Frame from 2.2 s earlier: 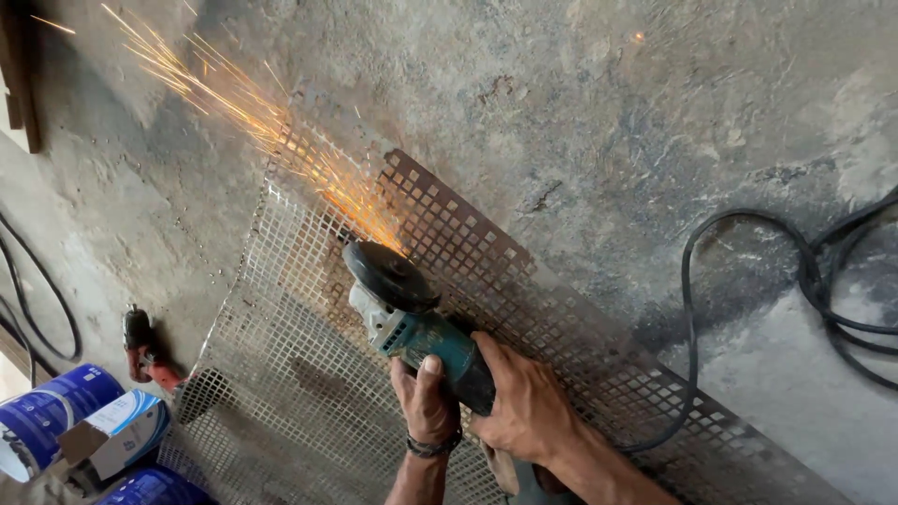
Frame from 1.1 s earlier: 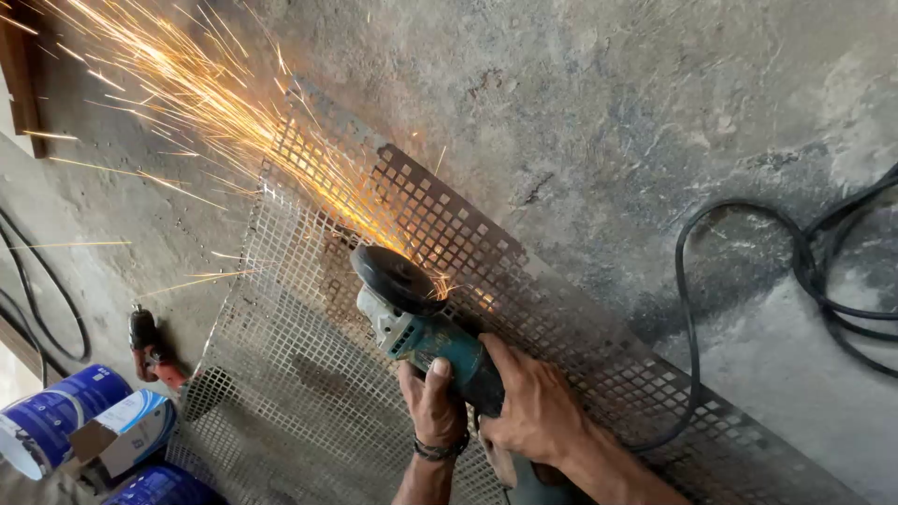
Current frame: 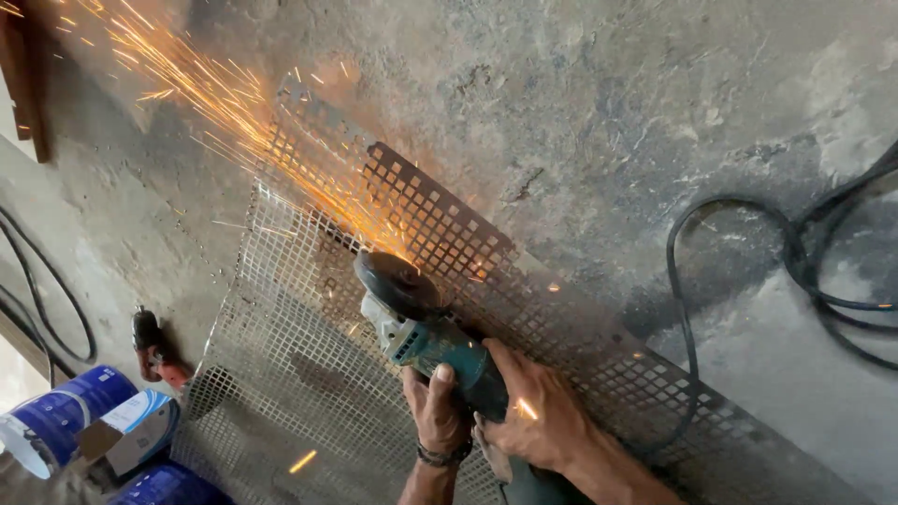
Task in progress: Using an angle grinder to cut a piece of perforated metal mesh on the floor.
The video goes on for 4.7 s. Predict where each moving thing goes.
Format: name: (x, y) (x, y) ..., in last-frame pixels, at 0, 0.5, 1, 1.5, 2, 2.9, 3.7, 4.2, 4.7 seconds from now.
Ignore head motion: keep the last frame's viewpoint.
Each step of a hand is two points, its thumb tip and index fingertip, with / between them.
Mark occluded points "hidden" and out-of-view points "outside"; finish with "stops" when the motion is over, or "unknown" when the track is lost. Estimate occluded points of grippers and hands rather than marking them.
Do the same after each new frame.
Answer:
teal corded angle grinder: (428, 338) (432, 341) (436, 342) (440, 346) (443, 349) (450, 352) (455, 356) (455, 361) (459, 314)
left hand: (440, 371)/(433, 343) (444, 372)/(433, 342) (445, 376)/(443, 362) (451, 380)/(446, 353) (453, 380)/(446, 347) (461, 384)/(458, 362) (464, 389)/(455, 355) (465, 393)/(461, 364) (495, 373)/(474, 308)
right hand: (481, 419)/(485, 344) (484, 419)/(485, 352) (482, 420)/(487, 352) (490, 424)/(493, 358) (489, 427)/(495, 356) (501, 440)/(504, 357) (513, 440)/(509, 360) (522, 445)/(513, 364) (530, 414)/(546, 335)

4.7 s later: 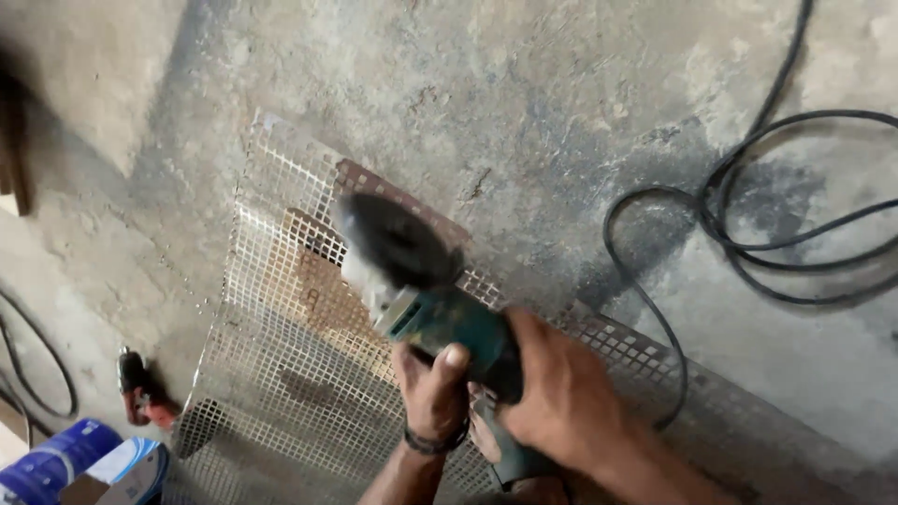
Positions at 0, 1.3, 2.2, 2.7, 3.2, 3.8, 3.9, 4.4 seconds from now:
teal corded angle grinder: (428, 309) (758, 318) (468, 369) (458, 359) stops
left hand: (456, 354)/(441, 302) (484, 380)/(432, 356) (483, 397)/(480, 373) (468, 388)/(469, 368) stops
right hand: (501, 399)/(511, 325) (826, 480)/(794, 382) (551, 440)/(519, 366) (535, 428)/(515, 355) stops

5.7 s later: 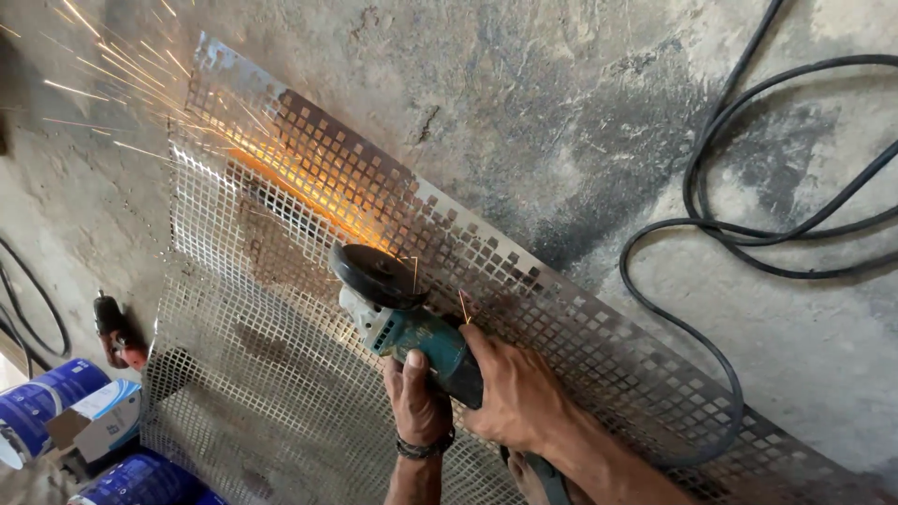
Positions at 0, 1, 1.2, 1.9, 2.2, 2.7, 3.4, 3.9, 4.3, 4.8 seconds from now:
teal corded angle grinder: (406, 325) (415, 332) (416, 335) (427, 341) (431, 342) (436, 348) (443, 352) (449, 355) (455, 358) (465, 363)
left hand: (411, 356)/(421, 337) (421, 364)/(431, 351) (423, 367)/(431, 347) (432, 373)/(443, 365) (438, 374)/(444, 351) (443, 380)/(451, 374) (450, 384)/(454, 368) (458, 387)/(458, 366) (462, 393)/(467, 393) (472, 395)/(479, 384)
right hand: (475, 405)/(466, 328) (485, 410)/(470, 336) (487, 413)/(474, 340) (496, 419)/(483, 346) (499, 420)/(488, 345) (506, 426)/(493, 346) (507, 433)/(496, 353) (507, 435)/(506, 354) (509, 440)/(512, 357) (528, 442)/(521, 362)

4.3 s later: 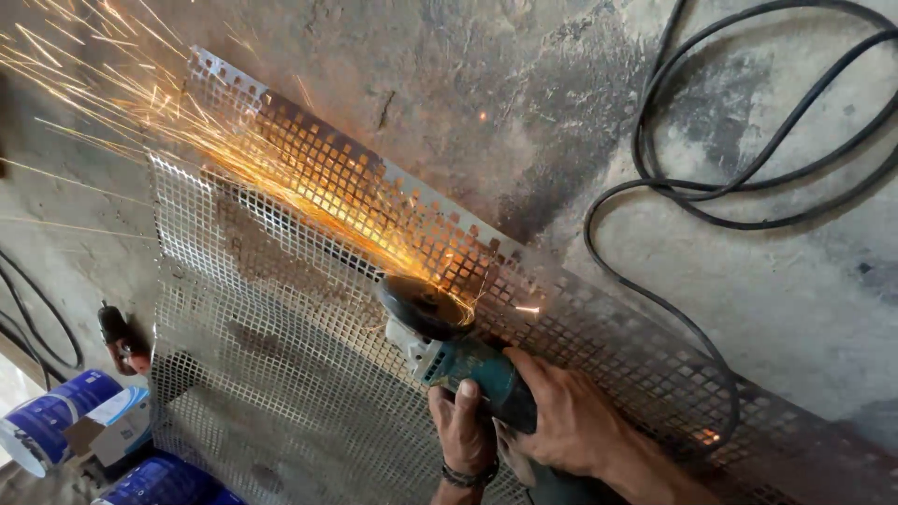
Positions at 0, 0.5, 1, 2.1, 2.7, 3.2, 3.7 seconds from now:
teal corded angle grinder: (453, 355) (462, 359) (468, 359) (468, 358) (470, 362) (498, 366) outside
left hand: (461, 389)/(467, 389) (471, 390)/(478, 380) (474, 391)/(479, 390) (473, 389)/(479, 383) (477, 390)/(488, 373) (482, 371)/(443, 341) (508, 322)/(446, 291)
right hand: (508, 433)/(509, 351) (527, 434)/(517, 356) (531, 439)/(518, 361) (532, 438)/(521, 356) (540, 444)/(530, 357) (603, 504)/(565, 391) outside

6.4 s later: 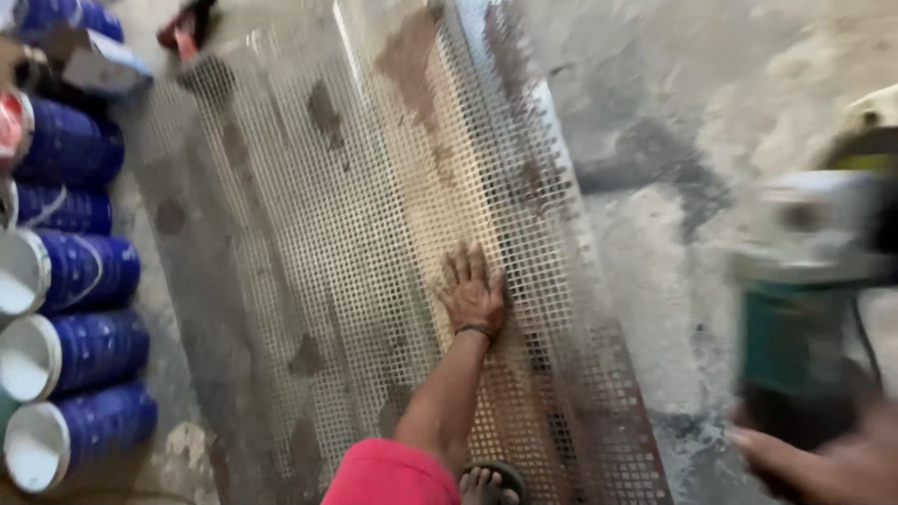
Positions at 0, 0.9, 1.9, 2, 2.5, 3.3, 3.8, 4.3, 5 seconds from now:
teal corded angle grinder: (807, 309) (498, 239) (500, 213) (498, 214) (502, 210) (508, 210) (508, 215) stops
left hand: (502, 275)/(476, 246) (485, 283)/(470, 262) (487, 273)/(478, 246) (489, 273)/(477, 248) (488, 274)/(477, 250) (502, 257)/(479, 232) (500, 283)/(481, 244) (501, 274)/(485, 242) (496, 282)/(481, 248)
right hand: (714, 436)/(745, 375) (505, 305)/(526, 258) (503, 280)/(529, 235) (503, 280)/(528, 235) (501, 275)/(528, 231) (505, 274)/(532, 232) (507, 275)/(534, 239) (508, 279)/(537, 240) (503, 285)/(535, 244)

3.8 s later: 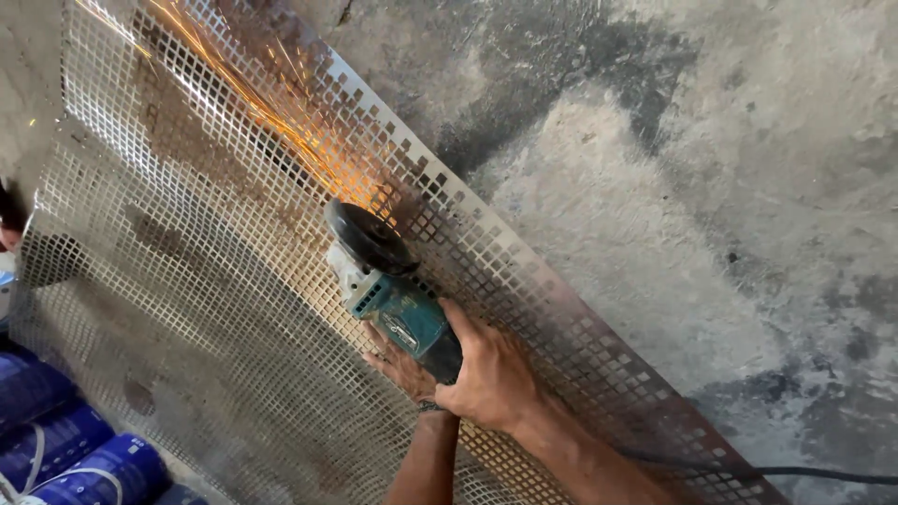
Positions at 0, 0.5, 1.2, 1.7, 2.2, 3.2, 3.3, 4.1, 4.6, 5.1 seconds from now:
teal corded angle grinder: (389, 299) (392, 302) (394, 304) (399, 305) (412, 305) (430, 317) (432, 318) (441, 330) (446, 330) (448, 333)
left hand: (453, 323)/(402, 303) (445, 321)/(401, 308) (449, 323)/(406, 304) (442, 344)/(404, 327) (433, 351)/(396, 333) (448, 317)/(408, 295) (447, 316)/(408, 294) (413, 328)/(387, 298) (426, 311)/(382, 294) (432, 301)/(377, 293)
right hand: (440, 373)/(440, 300) (444, 379)/(443, 302) (443, 390)/(445, 308) (451, 390)/(449, 312) (461, 388)/(461, 310) (478, 396)/(478, 322) (481, 401)/(480, 322) (496, 410)/(489, 332) (501, 411)/(493, 332) (504, 413)/(498, 334)

